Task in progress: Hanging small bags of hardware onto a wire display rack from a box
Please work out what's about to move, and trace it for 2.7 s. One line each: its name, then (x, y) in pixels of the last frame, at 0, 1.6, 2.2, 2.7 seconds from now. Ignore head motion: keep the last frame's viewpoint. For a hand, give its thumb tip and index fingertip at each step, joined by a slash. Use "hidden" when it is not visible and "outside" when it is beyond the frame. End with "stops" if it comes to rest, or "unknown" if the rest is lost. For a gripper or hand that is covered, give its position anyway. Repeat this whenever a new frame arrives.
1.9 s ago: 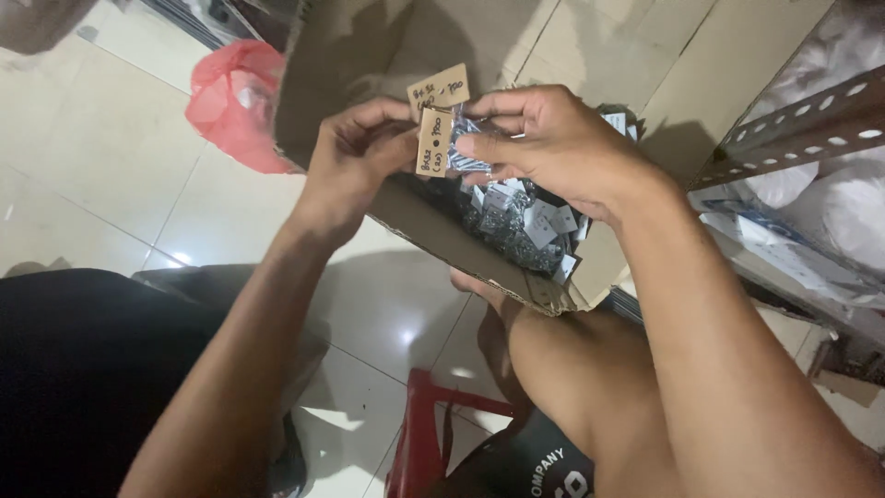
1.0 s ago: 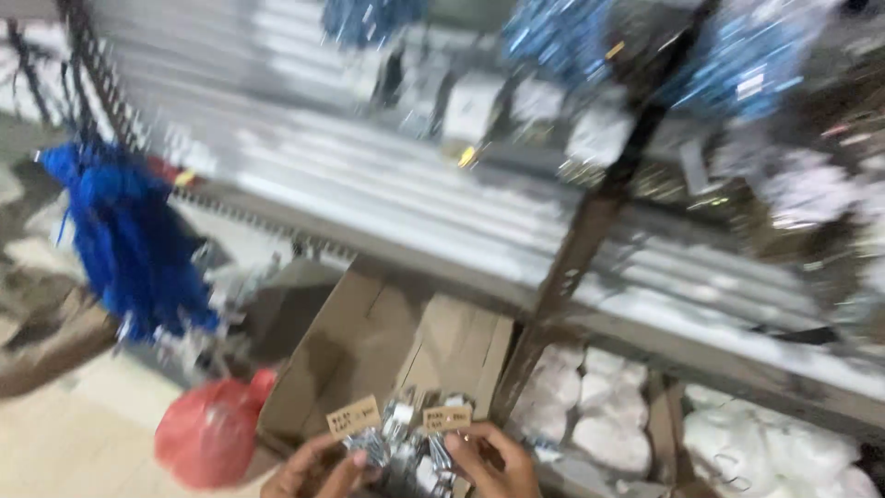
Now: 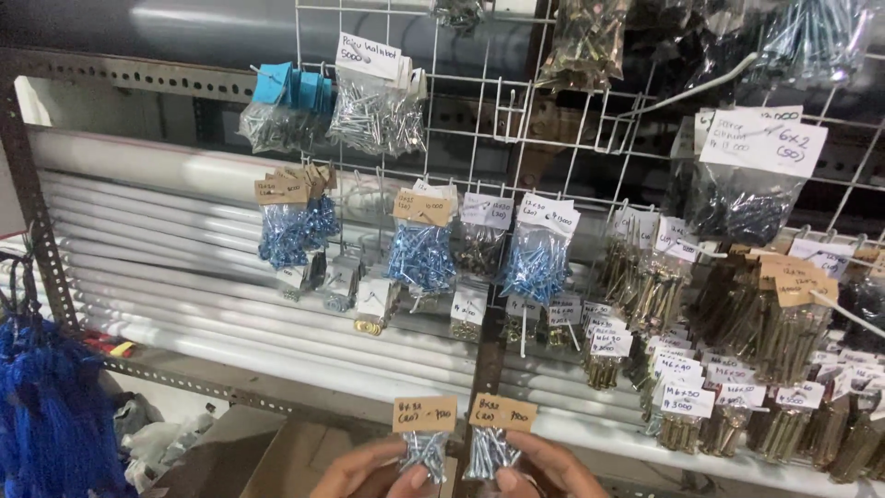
small bag of silver screws with brown label: (495, 434) (817, 353) outside outside
small bag of silver screws with brown label: (423, 436) (607, 298) (841, 440) (804, 414)
left hand: (424, 473)/(425, 448) (603, 346)/(587, 323) (850, 494)/(800, 447) (825, 479)/(768, 434)
right hand: (497, 482)/(509, 443) (843, 407)/(842, 351) outside outside

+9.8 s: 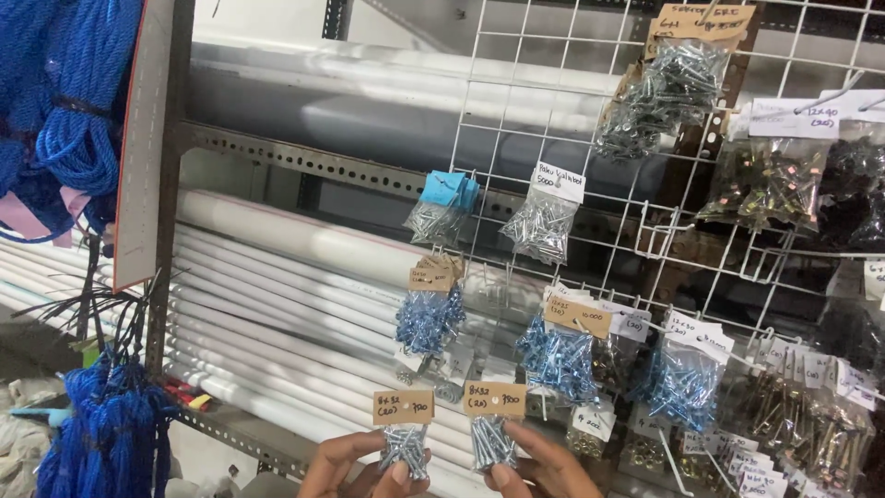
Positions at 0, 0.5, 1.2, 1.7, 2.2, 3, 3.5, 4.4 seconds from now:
small bag of silver screws with brown label: (494, 422) (496, 388) (478, 381) (481, 319) (479, 336) (519, 341) (523, 346) (516, 348)
small bag of silver screws with brown label: (404, 430) (405, 430) (408, 423) (409, 430) (402, 375) (469, 311) (480, 312) (462, 316)
left hand: (404, 462)/(385, 450) (407, 462)/(387, 451) (409, 452)/(393, 441) (409, 457)/(393, 449) (433, 389)/(423, 356) (491, 300)/(490, 299) (489, 296)/(494, 299) (445, 324)/(477, 304)
right hand: (498, 462)/(502, 423) (494, 424)/(510, 382) (484, 420)/(494, 379) (482, 359)/(486, 321) (480, 381)/(490, 338) (515, 388)/(525, 344) (520, 394)/(532, 351) (511, 396)/(519, 347)

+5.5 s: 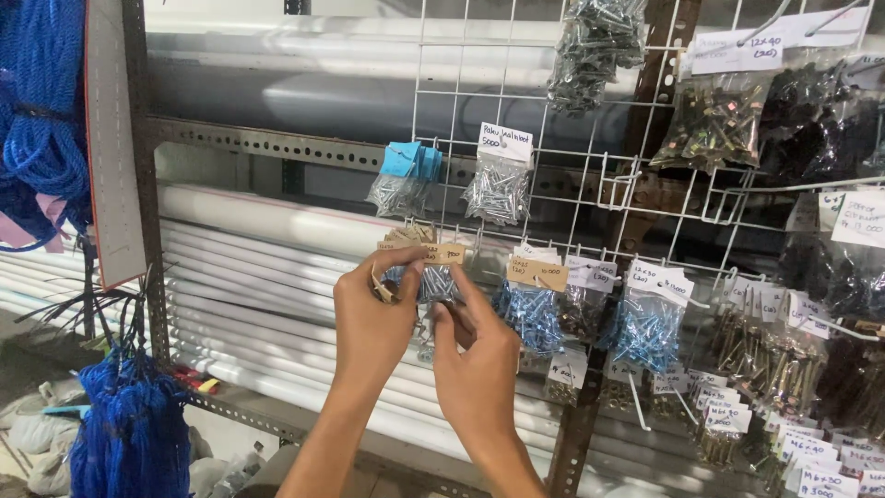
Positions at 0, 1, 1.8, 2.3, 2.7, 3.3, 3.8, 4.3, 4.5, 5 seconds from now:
small bag of silver screws with brown label: (440, 273) (453, 264) (455, 263) (462, 265) stops
small bag of silver screws with brown label: (387, 284) (393, 293) (418, 271) (417, 270) (427, 268) (430, 270) (429, 274) (432, 274) (434, 278) (443, 274)
left hand: (415, 264)/(431, 256) (407, 303)/(406, 282) (419, 275)/(406, 262) (419, 271)/(402, 259) (429, 272)/(410, 251) (428, 281)/(411, 249) (432, 279)/(412, 246) (436, 277)/(417, 250) (440, 282)/(421, 252) (446, 279)/(427, 246)
right hand: (436, 310)/(453, 262) (409, 317)/(442, 256) (433, 300)/(453, 256) (437, 302)/(452, 262) (453, 319)/(440, 272) stops

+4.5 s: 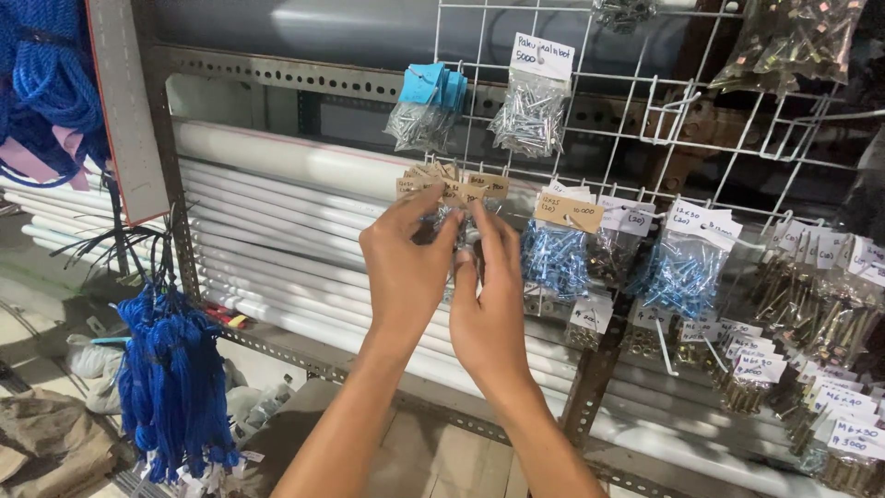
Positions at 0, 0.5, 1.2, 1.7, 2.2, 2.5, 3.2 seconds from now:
small bag of silver screws with brown label: (455, 213) (465, 208) (463, 209) (460, 206) (471, 206) (478, 205) hidden
left hand: (461, 217)/(442, 185) (468, 214)/(449, 178) (463, 214)/(453, 190) (462, 212)/(458, 191) (469, 219)/(470, 198) (464, 215)/(476, 204) (403, 469)/(392, 436)
right hand: (469, 258)/(475, 203) (468, 255)/(481, 198) (470, 257)/(481, 200) (471, 255)/(479, 191) (476, 258)/(485, 195) (470, 252)/(487, 204) (462, 464)/(469, 420)

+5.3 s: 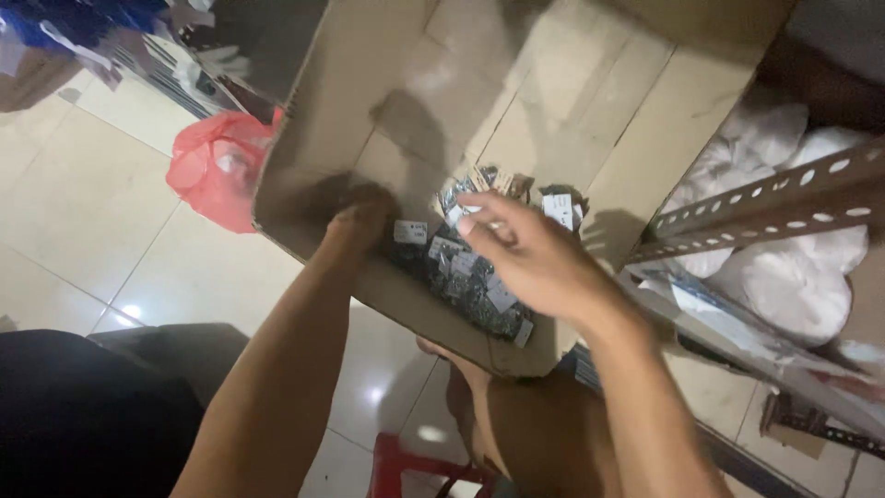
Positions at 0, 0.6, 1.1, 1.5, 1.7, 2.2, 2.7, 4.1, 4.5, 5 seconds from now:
small bag of silver screws with brown label: hidden hidden (455, 238) (447, 230) (432, 235) (429, 221) (430, 220) (459, 285) hidden hidden
small bag of silver screws with brown label: hidden hidden hidden hidden hidden hidden (383, 289) (269, 277) hidden hidden
left hand: (382, 210)/(386, 203) (392, 226)/(391, 228) (414, 222)/(412, 201) (399, 228)/(396, 223) (386, 229)/(385, 232) (374, 239)/(374, 240) (392, 310)/(399, 288) (314, 321)/(275, 293) unknown
right hand: (470, 226)/(459, 197) (447, 251)/(444, 215) (468, 233)/(459, 200) (474, 219)/(463, 193) (456, 225)/(448, 192) (443, 237)/(441, 204) (442, 246)/(460, 225) (496, 311)/(527, 284) unknown

